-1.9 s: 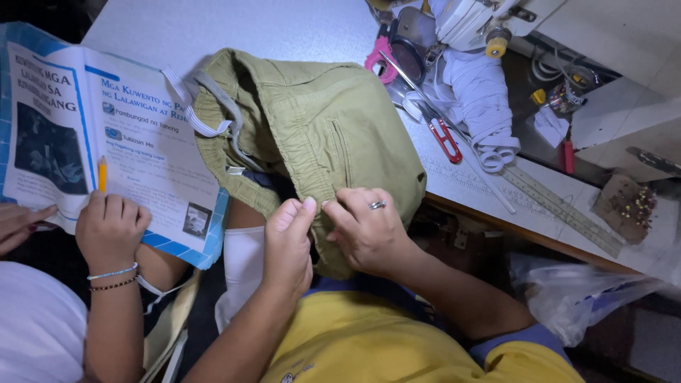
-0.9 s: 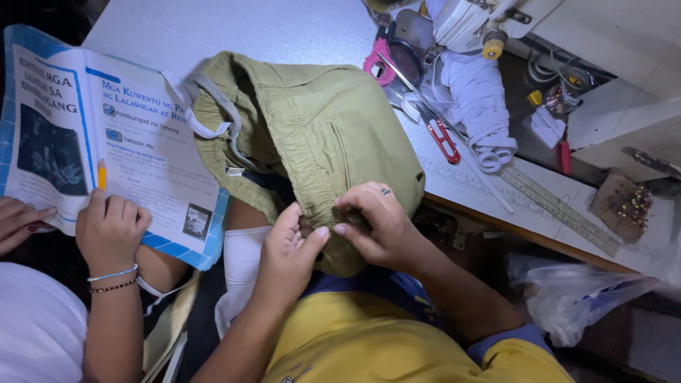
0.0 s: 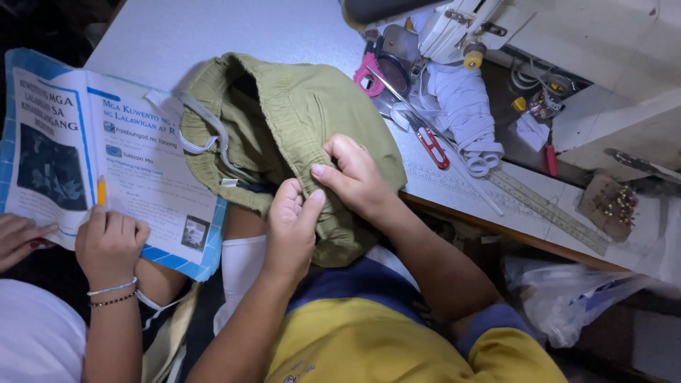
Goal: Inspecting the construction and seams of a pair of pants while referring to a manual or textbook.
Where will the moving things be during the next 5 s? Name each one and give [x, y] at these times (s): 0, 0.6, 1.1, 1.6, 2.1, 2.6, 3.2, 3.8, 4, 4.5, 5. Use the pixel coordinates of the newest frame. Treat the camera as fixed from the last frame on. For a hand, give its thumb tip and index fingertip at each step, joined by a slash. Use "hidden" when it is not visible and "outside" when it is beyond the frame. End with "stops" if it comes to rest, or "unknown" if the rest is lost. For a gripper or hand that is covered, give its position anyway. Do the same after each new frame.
olive green drawstring shorts: [298, 147] [295, 148] [298, 149] [296, 174] [295, 167] [292, 158] [302, 157] [311, 163] [312, 169] stops
left hand: [318, 191]/[319, 189] [315, 209]/[320, 207] [312, 211]/[311, 218] [275, 286]/[260, 294] [265, 257]/[265, 243] [251, 283]/[245, 292] [303, 178]/[285, 178] [307, 195]/[314, 197] [312, 201]/[319, 199] [306, 198]/[318, 213] [303, 215]/[311, 215]
right hand: [315, 166]/[327, 165] [304, 165]/[323, 162] [308, 152]/[322, 145] [321, 116]/[327, 115] [255, 163]/[253, 151] [275, 105]/[294, 103] [318, 135]/[314, 112] [327, 179]/[323, 153] [326, 193]/[324, 159] [326, 198]/[321, 165] [324, 201]/[318, 168]

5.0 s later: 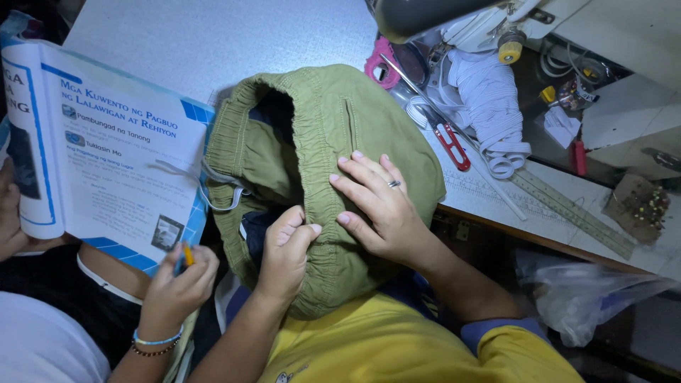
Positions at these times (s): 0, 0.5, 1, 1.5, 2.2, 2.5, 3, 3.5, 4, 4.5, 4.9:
olive green drawstring shorts: [322, 183] [321, 184] [324, 183] [324, 182] [321, 180] [320, 182] [321, 180] [318, 182] [318, 186] [324, 189] [332, 154]
left hand: [314, 226]/[323, 226] [321, 210]/[333, 204] [309, 209]/[319, 217] [325, 229]/[321, 242] [314, 227]/[304, 200] [327, 246]/[333, 234] [324, 274]/[310, 245] [327, 256]/[313, 236] [324, 230]/[335, 219] [297, 151]/[286, 117] [326, 83]/[314, 71]
right hand: [339, 216]/[331, 178] [336, 243]/[335, 190] [328, 249]/[335, 202] [337, 245]/[342, 215] [332, 263]/[336, 217] [345, 245]/[339, 224] [346, 244]/[337, 224] [341, 260]/[334, 225] [341, 262]/[331, 221] [354, 217]/[354, 161] [368, 170]/[389, 116]

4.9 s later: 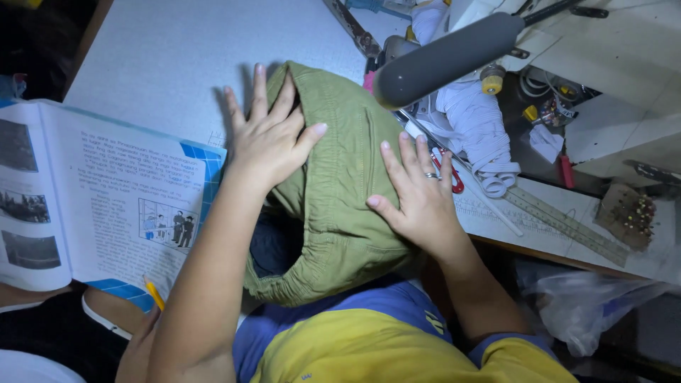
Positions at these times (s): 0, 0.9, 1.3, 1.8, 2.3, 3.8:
olive green drawstring shorts: [332, 186] [325, 189] [331, 190] [366, 213] [365, 217] [365, 221]
left hand: [323, 122]/[309, 109] [211, 166]/[227, 152] [275, 229]/[236, 205] [316, 281]/[323, 263] [330, 299]/[325, 277] [261, 248]/[267, 221]
right hand: [368, 200]/[384, 147] [374, 192]/[391, 142] [380, 195]/[379, 158] [338, 258]/[336, 220] [389, 190]/[381, 203] [436, 152]/[431, 142]

